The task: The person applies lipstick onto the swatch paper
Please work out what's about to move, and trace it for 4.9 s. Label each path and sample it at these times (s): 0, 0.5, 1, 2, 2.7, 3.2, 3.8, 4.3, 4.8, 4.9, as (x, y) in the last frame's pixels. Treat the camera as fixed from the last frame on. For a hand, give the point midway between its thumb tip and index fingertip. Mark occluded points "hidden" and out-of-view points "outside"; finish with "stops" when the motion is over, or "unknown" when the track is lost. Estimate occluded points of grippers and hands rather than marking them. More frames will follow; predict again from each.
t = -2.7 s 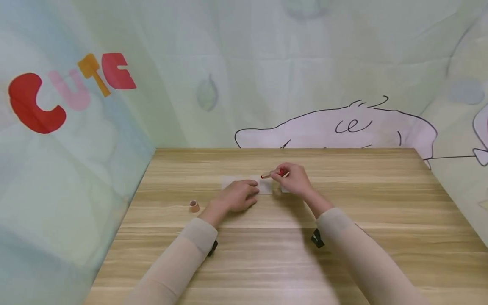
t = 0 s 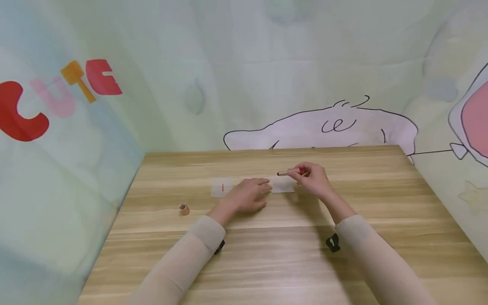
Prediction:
rose-gold lipstick tube: (289, 172) (291, 174) (290, 177) (288, 184) (293, 177) (287, 176) (278, 180) (267, 186) (264, 190) (263, 190)
left hand: (260, 194) (267, 196) (266, 197) (267, 198) (262, 189) (253, 185) (250, 185) (250, 190) (249, 193) (249, 194)
right hand: (281, 173) (284, 175) (282, 178) (281, 183) (285, 177) (280, 178) (270, 182) (261, 188) (257, 191) (256, 191)

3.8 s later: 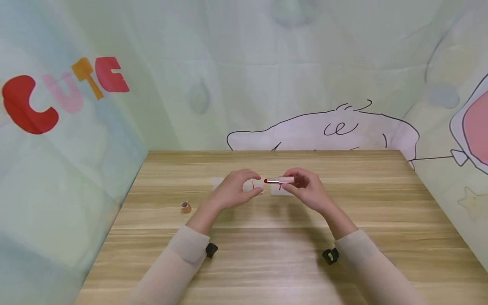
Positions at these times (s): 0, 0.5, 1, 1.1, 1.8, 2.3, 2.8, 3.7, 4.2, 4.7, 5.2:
rose-gold lipstick tube: (280, 180) (269, 186) (266, 189) (266, 189) (266, 189) (265, 189) (266, 190) (270, 188) (270, 188) (271, 189) (276, 183)
rose-gold lipstick cap: (186, 208) (186, 208) (186, 208) (186, 208) (186, 208) (186, 208) (186, 208) hidden hidden (185, 207) (187, 194)
left hand: (253, 184) (252, 189) (251, 193) (251, 193) (252, 193) (252, 192) (251, 192) (216, 191) (191, 197) (183, 209) (187, 195)
right hand: (273, 182) (263, 188) (259, 190) (259, 190) (260, 187) (260, 185) (259, 190) (262, 188) (263, 189) (264, 189) (269, 183)

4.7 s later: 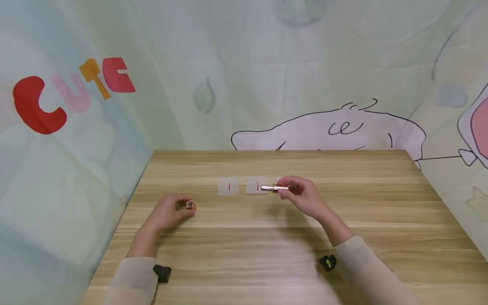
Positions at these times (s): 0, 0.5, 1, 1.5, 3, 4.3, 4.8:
rose-gold lipstick tube: (275, 188) (280, 182) (281, 178) (279, 177) (265, 189) (290, 187) (301, 184)
rose-gold lipstick cap: (190, 206) (192, 193) (214, 181) (228, 183) (248, 189) (290, 182) (301, 180)
left hand: (187, 208) (192, 194) (211, 186) (225, 188) (246, 191) (284, 185) (295, 182)
right hand: (268, 188) (273, 183) (274, 177) (272, 177) (254, 192) (276, 187) (287, 184)

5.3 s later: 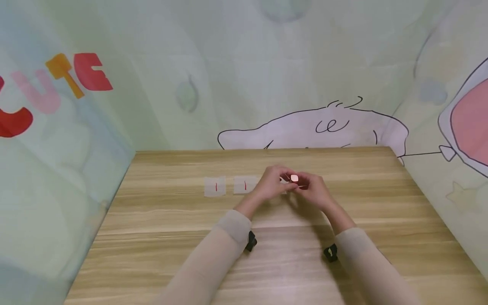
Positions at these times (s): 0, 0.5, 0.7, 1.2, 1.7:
left hand: (288, 181) (290, 183) (290, 183) (283, 178) (258, 174)

